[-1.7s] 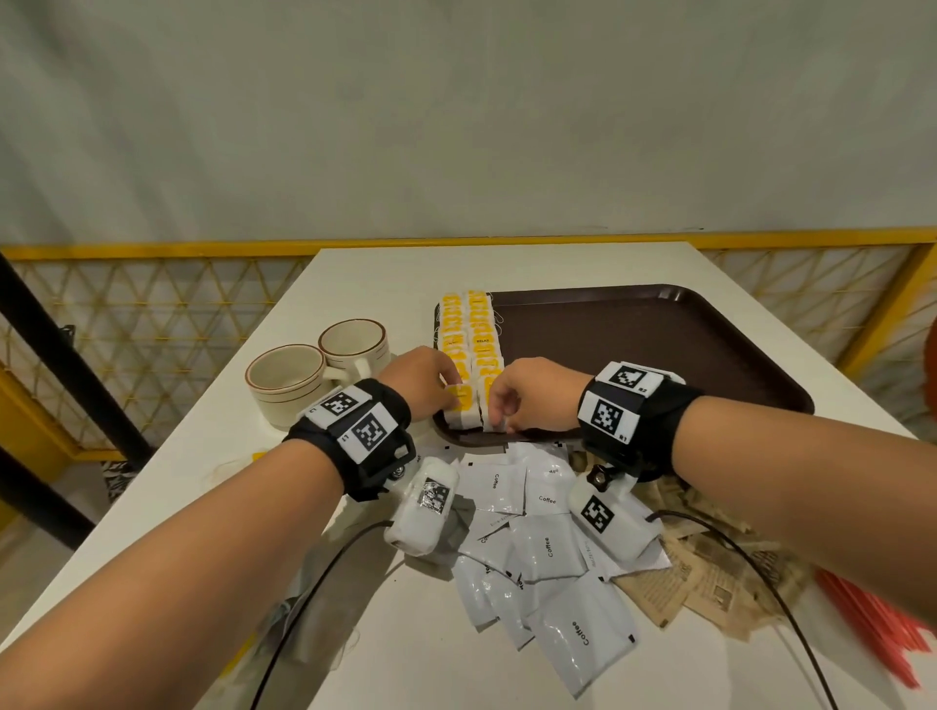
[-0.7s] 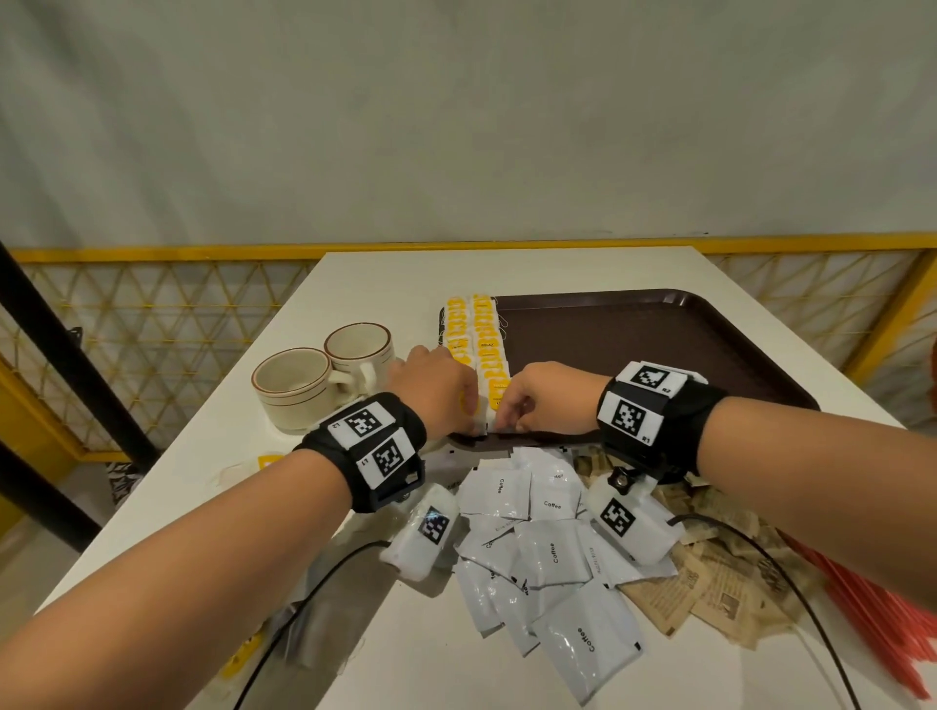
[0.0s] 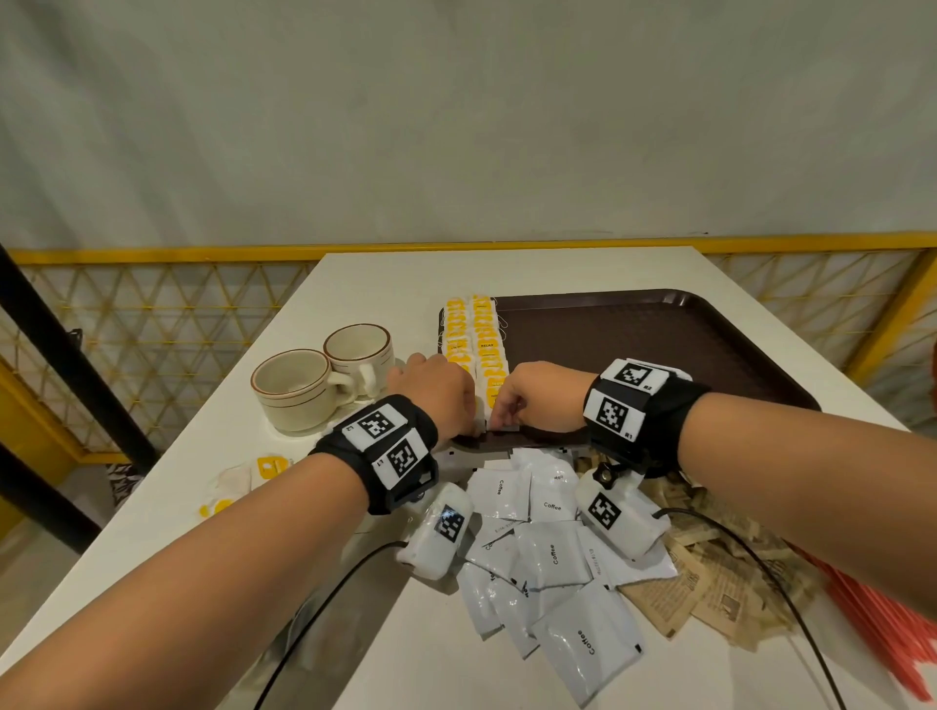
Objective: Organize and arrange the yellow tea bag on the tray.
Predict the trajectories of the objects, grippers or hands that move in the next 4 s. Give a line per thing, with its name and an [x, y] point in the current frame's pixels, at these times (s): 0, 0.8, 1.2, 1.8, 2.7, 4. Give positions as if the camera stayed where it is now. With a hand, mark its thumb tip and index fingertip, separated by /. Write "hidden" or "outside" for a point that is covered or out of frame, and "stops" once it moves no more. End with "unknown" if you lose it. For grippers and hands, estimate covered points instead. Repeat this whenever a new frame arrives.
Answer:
yellow-tagged tea bag: [477, 419] [464, 403] [464, 403] hidden hidden hidden
yellow-tagged tea bag: hidden hidden hidden hidden [366, 428] [475, 402]
yellow-tagged tea bag: hidden hidden hidden hidden [454, 369] [535, 378]
left hand: [481, 416]/[471, 412] [445, 371]/[457, 347] [447, 354]/[472, 344] [308, 481]/[317, 476] [357, 418]/[352, 423] [476, 393]/[469, 390]
right hand: [516, 413]/[491, 427] [513, 382]/[508, 375] [504, 376]/[500, 375] [423, 427]/[400, 427] [431, 383]/[428, 379] [533, 373]/[522, 358]

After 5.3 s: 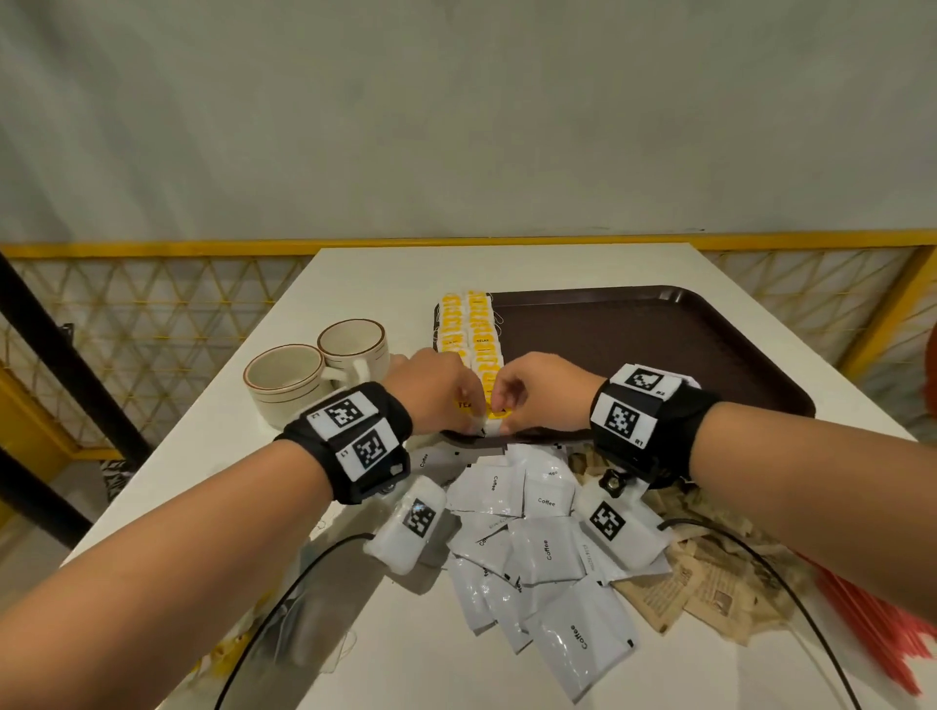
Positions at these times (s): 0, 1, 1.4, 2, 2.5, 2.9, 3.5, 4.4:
bunch of yellow-tagged tea bags: [276, 501] [276, 501] [276, 501] [276, 501] [276, 501] [276, 501] [258, 559] [529, 391]
left hand: [481, 423]/[483, 412] [466, 393]/[469, 359] [465, 373]/[461, 347] [442, 352]/[452, 336] [447, 344]/[445, 326] [374, 330]/[405, 318] [196, 645]/[235, 565] [466, 377]/[450, 379]
right hand: [499, 426]/[496, 413] [482, 422]/[482, 391] [503, 385]/[518, 347] [496, 372]/[491, 365] [498, 358]/[486, 355] [453, 338]/[431, 311] [278, 582]/[259, 524] [529, 370]/[498, 368]

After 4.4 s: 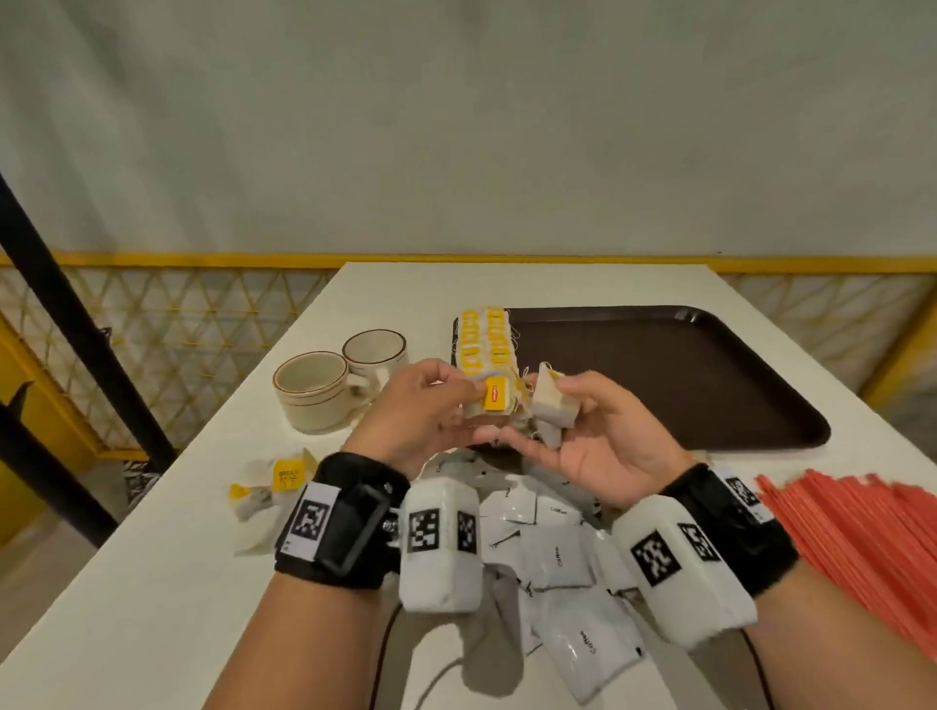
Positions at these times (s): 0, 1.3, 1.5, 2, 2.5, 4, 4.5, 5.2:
bunch of yellow-tagged tea bags: [545, 401] [610, 394] [606, 398] [596, 401] [611, 405] [617, 404] [595, 411] [585, 430]
stack of yellow-tagged tea bags: [496, 395] [518, 399] [513, 410] [533, 426] [536, 426] [542, 411] [534, 409] [530, 408]
left hand: [484, 386]/[469, 387] [506, 380]/[510, 372] [505, 390]/[497, 367] [549, 388]/[551, 388] [540, 411]/[549, 407] [527, 381]/[530, 377] [516, 400]/[550, 397] [510, 398]/[528, 384]
right hand: [545, 381]/[515, 378] [578, 390]/[580, 383] [574, 393]/[575, 384] [564, 396]/[564, 374] [558, 421]/[563, 405] [564, 395]/[574, 392] [553, 408]/[552, 398] [547, 428]/[535, 412]

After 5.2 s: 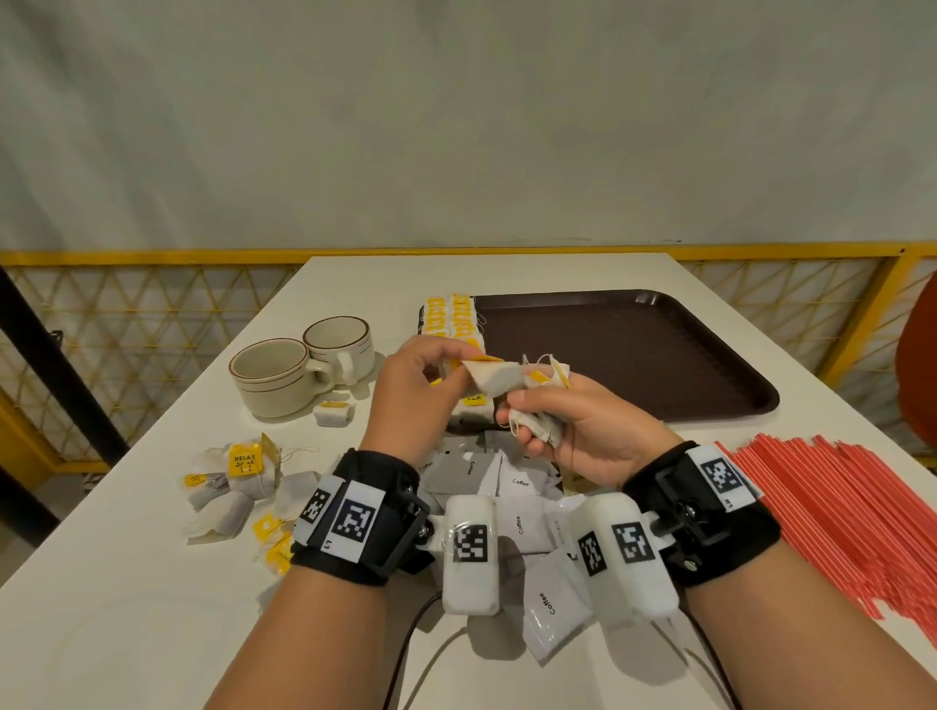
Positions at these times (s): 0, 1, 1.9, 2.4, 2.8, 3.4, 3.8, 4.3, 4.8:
bunch of yellow-tagged tea bags: [540, 395] [551, 381] [566, 373] [540, 395] [542, 404] [556, 365] [542, 379] [554, 392] [524, 390]
stack of yellow-tagged tea bags: [488, 379] [472, 366] [502, 376] [491, 377] [494, 366] [472, 374] [475, 380] [489, 395] [483, 402]
left hand: [469, 371]/[484, 354] [474, 363]/[465, 327] [511, 374]/[508, 347] [520, 377]/[533, 374] [482, 347]/[480, 346] [466, 369]/[480, 328] [487, 375]/[489, 341] [475, 389]/[499, 389] [531, 383]/[520, 403]
right hand: [505, 397]/[492, 383] [518, 385]/[516, 374] [515, 378]/[514, 369] [497, 420]/[490, 407] [498, 408]/[504, 400] [538, 357]/[538, 360] [506, 385]/[510, 370] [557, 345]/[514, 362] [523, 370]/[512, 363]

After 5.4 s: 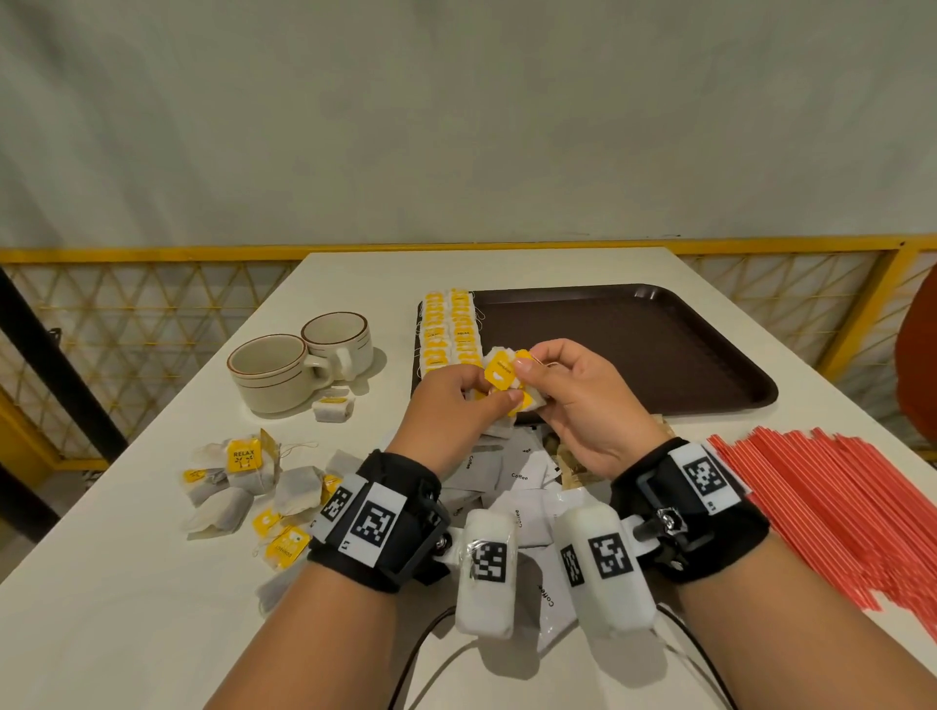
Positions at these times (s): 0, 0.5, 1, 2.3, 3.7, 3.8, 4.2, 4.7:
bunch of yellow-tagged tea bags: [524, 376] [534, 358] [545, 353] [491, 381] [523, 385] [526, 377] [537, 313] [516, 297]
stack of yellow-tagged tea bags: [496, 378] [495, 371] [487, 371] [468, 370] [479, 378] [475, 373] [465, 289] [495, 271]
left hand: [520, 386]/[515, 397] [505, 380]/[493, 400] [490, 373]/[476, 391] [482, 375]/[489, 381] [498, 372]/[505, 372] [484, 366]/[500, 357] [468, 282]/[468, 269] [493, 269]/[495, 266]
right hand: [519, 360]/[523, 358] [541, 342]/[542, 344] [572, 329]/[580, 325] [493, 380]/[499, 341] [516, 381]/[513, 370] [524, 370]/[524, 363] [536, 307]/[539, 289] [509, 291]/[510, 285]

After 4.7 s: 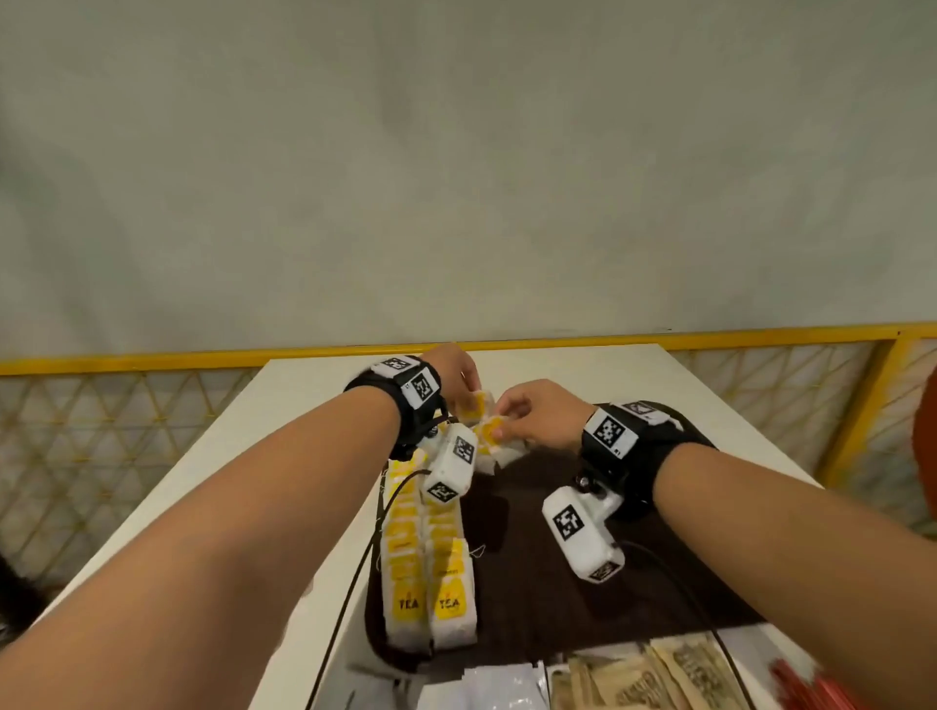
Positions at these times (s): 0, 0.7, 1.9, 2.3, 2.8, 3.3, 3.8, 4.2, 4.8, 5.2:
stack of yellow-tagged tea bags: [474, 411] [471, 433] stops
left hand: [472, 404]/[474, 398] [457, 401]/[460, 399] [449, 400]/[455, 398] [453, 393]/[444, 395] [455, 403]/[449, 404] [456, 393]/[438, 396] [454, 418]/[453, 418] [451, 417]/[441, 417] [449, 421]/[437, 420] [457, 415]/[442, 415]
right hand: [492, 434]/[493, 424] [501, 428]/[498, 422] [478, 426]/[482, 415] [473, 427]/[478, 416] [466, 427]/[484, 425] [471, 426]/[482, 420] [477, 429]/[482, 420] [476, 420]/[474, 425] [476, 420]/[473, 420] [482, 424]/[476, 431]

